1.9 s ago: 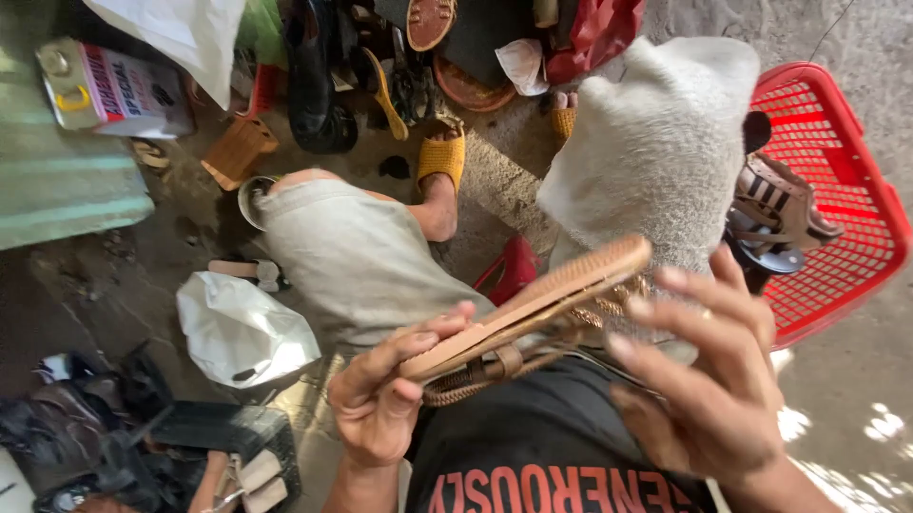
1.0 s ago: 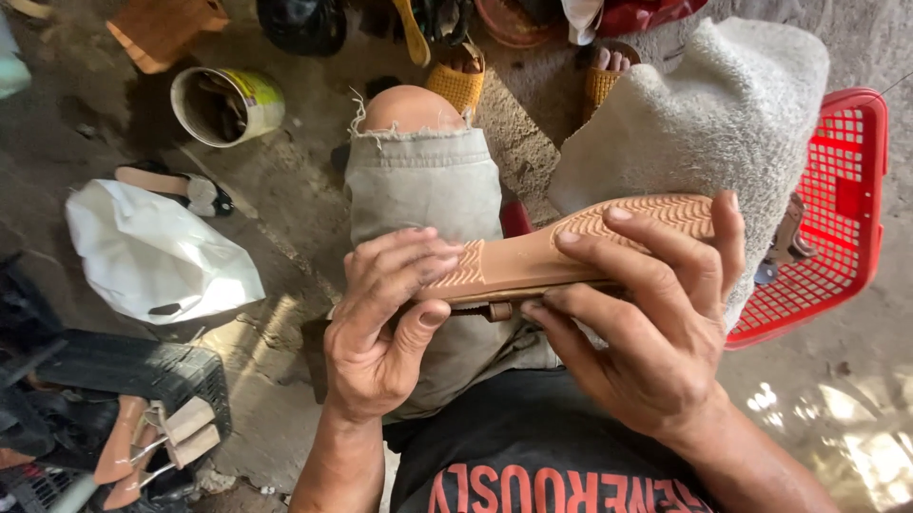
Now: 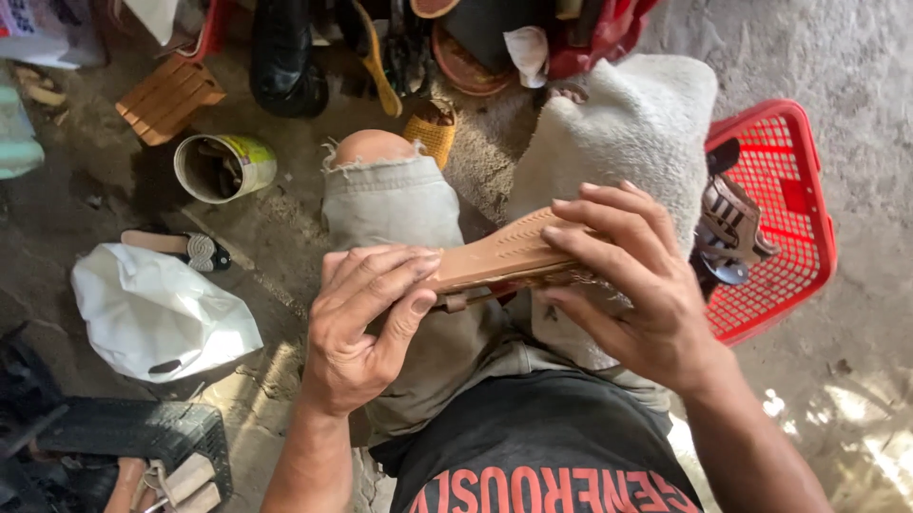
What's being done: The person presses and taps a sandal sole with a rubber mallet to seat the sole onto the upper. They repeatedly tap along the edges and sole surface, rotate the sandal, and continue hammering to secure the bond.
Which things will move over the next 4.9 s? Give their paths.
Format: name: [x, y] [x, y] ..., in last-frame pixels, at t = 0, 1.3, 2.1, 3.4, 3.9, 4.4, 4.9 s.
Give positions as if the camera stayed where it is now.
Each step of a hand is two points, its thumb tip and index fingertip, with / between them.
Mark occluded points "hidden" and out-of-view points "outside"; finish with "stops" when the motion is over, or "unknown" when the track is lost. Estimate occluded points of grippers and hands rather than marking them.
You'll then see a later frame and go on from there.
tan strappy sandal: [499, 262] [506, 224] [531, 209] [496, 217] [486, 222] [490, 220] [494, 214]
left hand: [429, 292]/[434, 266] [467, 242]/[474, 229] [511, 218]/[507, 204] [482, 228]/[500, 201] [461, 273]/[478, 252] [481, 260]/[479, 239] [463, 249]/[469, 220]
right hand: [545, 291]/[552, 231] [540, 255]/[539, 246] [558, 264]/[546, 255] [530, 248]/[498, 239] [522, 246]/[497, 238] [503, 259]/[503, 249] [503, 246]/[502, 244]

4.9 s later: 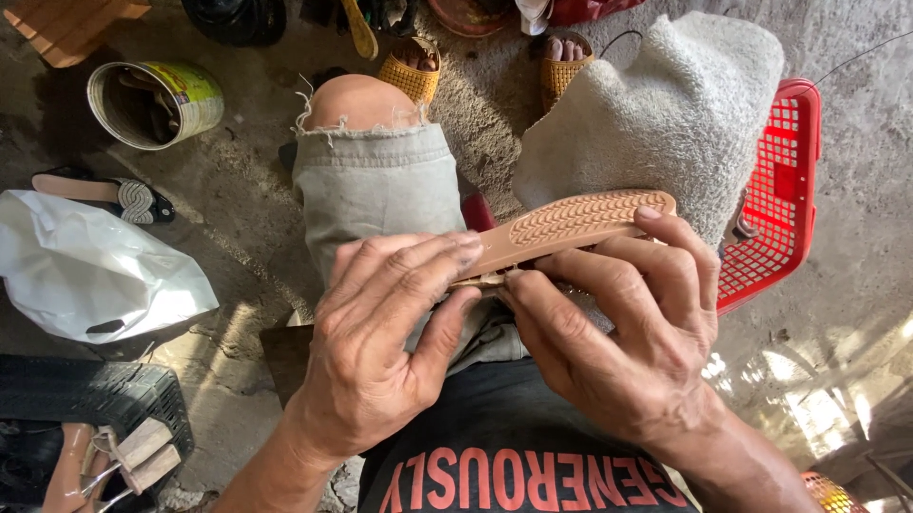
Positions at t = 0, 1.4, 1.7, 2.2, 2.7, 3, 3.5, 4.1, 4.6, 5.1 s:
tan strappy sandal: [511, 245] [512, 250] [514, 256] [514, 252] [533, 262] [570, 257] [623, 269] [584, 355] [557, 480] [546, 491]
left hand: [472, 289]/[480, 250] [472, 292]/[483, 282] [475, 302]/[485, 291] [478, 308]/[494, 290] [494, 327]/[488, 284] [533, 306]/[536, 253] [556, 324]/[569, 288] [519, 397]/[551, 363] outside/[518, 462] outside/[543, 468]
right hand: [519, 285]/[518, 280] [508, 296]/[526, 302] [512, 307]/[572, 277] [505, 308]/[517, 266] [534, 306]/[633, 181] [571, 313]/[620, 220] [611, 366]/[758, 193] [578, 444]/[691, 351] outside/[668, 491] outside/[656, 490]

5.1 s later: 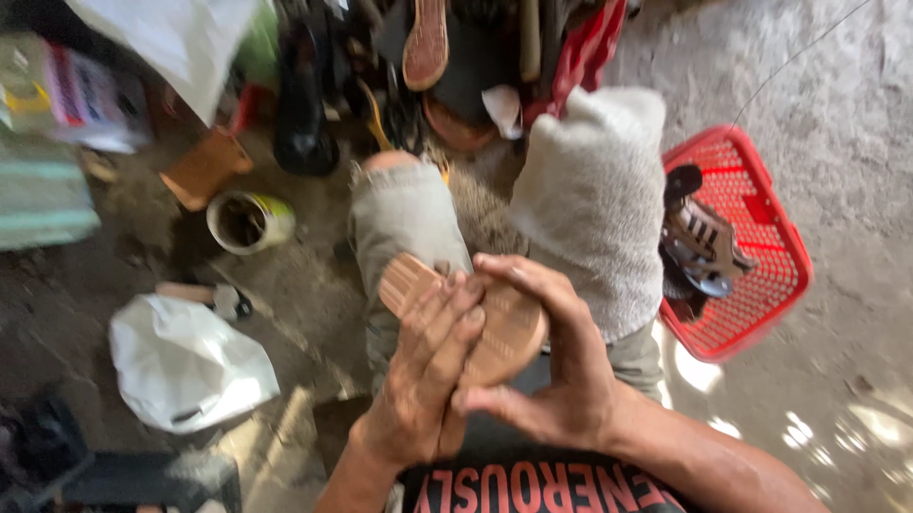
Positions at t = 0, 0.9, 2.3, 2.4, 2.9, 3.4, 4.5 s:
tan strappy sandal: [471, 316] [529, 249] [487, 224] [503, 218] [518, 204] [516, 197] [564, 203]
left hand: [467, 399]/[476, 318] [440, 320]/[465, 290] [449, 263]/[448, 234] [450, 262]/[449, 238] [485, 225]/[486, 214] [503, 219]/[493, 194] [544, 208]/[540, 192]
right hand: [469, 414]/[515, 273] [545, 313]/[550, 288] [492, 235]/[503, 195] [518, 237]/[534, 188] [525, 217]/[528, 197] [524, 199]/[529, 186] [573, 215]/[596, 160]

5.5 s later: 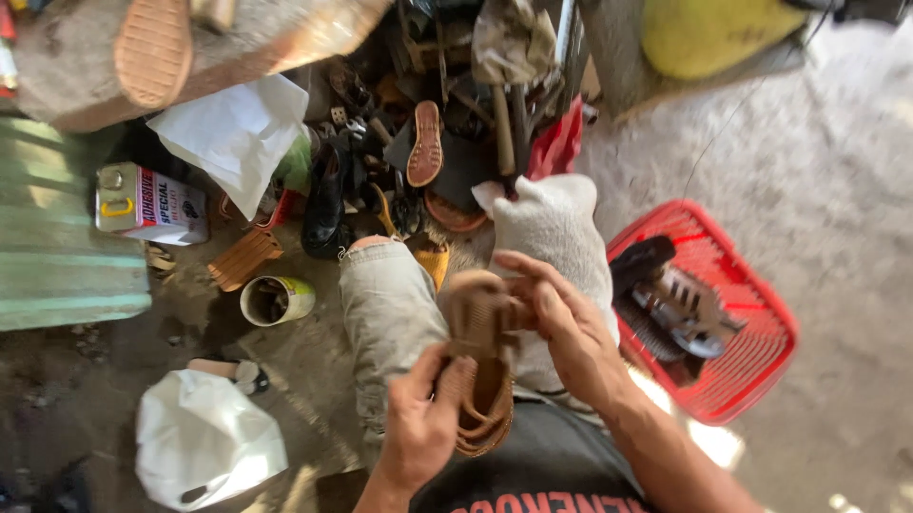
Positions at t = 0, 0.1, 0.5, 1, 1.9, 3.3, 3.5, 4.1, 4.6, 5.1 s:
tan strappy sandal: [478, 363] [462, 353] [447, 362] [444, 384] [442, 303] [476, 291] [481, 288] [504, 282] [523, 344] [533, 384]
left hand: [468, 365]/[474, 364] [438, 350]/[459, 334] [400, 390]/[410, 332] [449, 391]/[424, 363] [422, 325]/[420, 304] [466, 295]/[467, 275] [477, 298]/[477, 274] [497, 290]/[498, 265] [456, 355]/[467, 332] [502, 385]/[505, 388]
right hand: [539, 285]/[498, 260] [506, 354]/[488, 265] [500, 357]/[470, 319] [493, 372]/[468, 344] [438, 305]/[424, 303] [486, 285]/[482, 272] [489, 288]/[482, 275] [514, 280]/[503, 266] [553, 300]/[536, 278] [540, 335]/[514, 334]

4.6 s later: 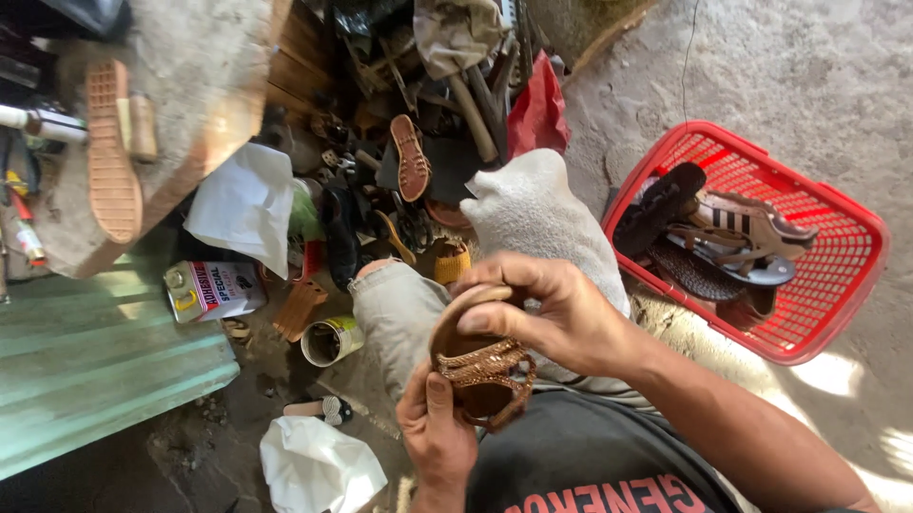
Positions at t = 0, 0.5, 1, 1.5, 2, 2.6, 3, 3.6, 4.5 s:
tan strappy sandal: [482, 359] [493, 400] [459, 399] [449, 390] [464, 364] [430, 320] [431, 321] [437, 319] [458, 306]
left hand: [435, 379]/[446, 352] [456, 411]/[479, 405] [416, 399]/[426, 374] [430, 403]/[420, 385] [442, 383]/[437, 364] [407, 348]/[405, 324] [409, 343]/[411, 322] [424, 333]/[427, 314] [453, 301]/[454, 287]
right hand: [469, 322]/[455, 300] [483, 352]/[466, 353] [459, 365]/[432, 352] [476, 380]/[438, 350] [468, 360]/[445, 341] [439, 308]/[430, 302] [442, 308]/[432, 302] [453, 309]/[440, 298] [463, 291]/[456, 283]

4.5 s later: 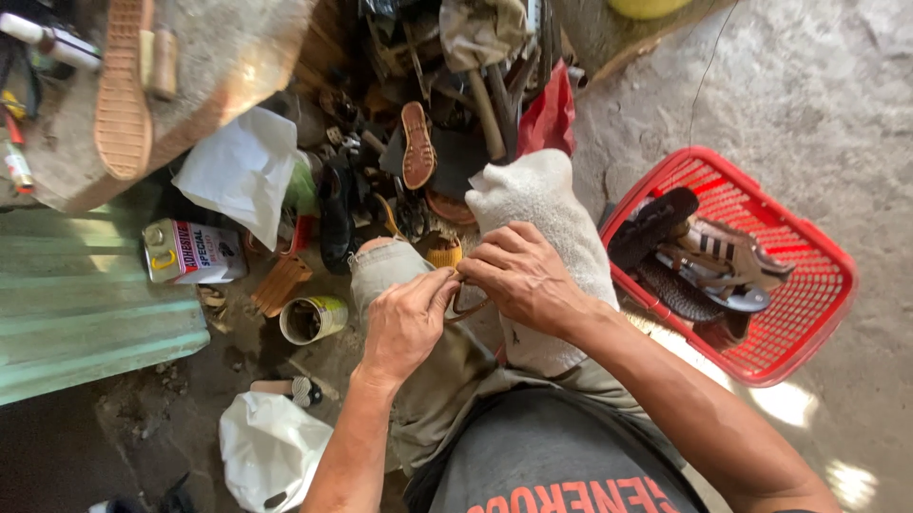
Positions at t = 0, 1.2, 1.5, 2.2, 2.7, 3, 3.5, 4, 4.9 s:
tan strappy sandal: [459, 289] [484, 290] [478, 290] [481, 277] [495, 283] [502, 331] [482, 385] [477, 387] [472, 380]
left hand: [456, 284]/[457, 271] [465, 278]/[479, 255] [465, 286]/[478, 265] [466, 271]/[480, 267] [471, 284]/[476, 271] [477, 344]/[479, 309] [459, 367]/[468, 331] [454, 378]/[447, 341] [439, 376]/[446, 341]
right hand: [466, 275]/[460, 267] [485, 275]/[481, 257] [482, 290]/[477, 256] [505, 264]/[503, 241] [513, 255]/[515, 216] [513, 276]/[496, 259] [485, 344]/[461, 315] [493, 370]/[473, 341] [482, 365]/[464, 331]

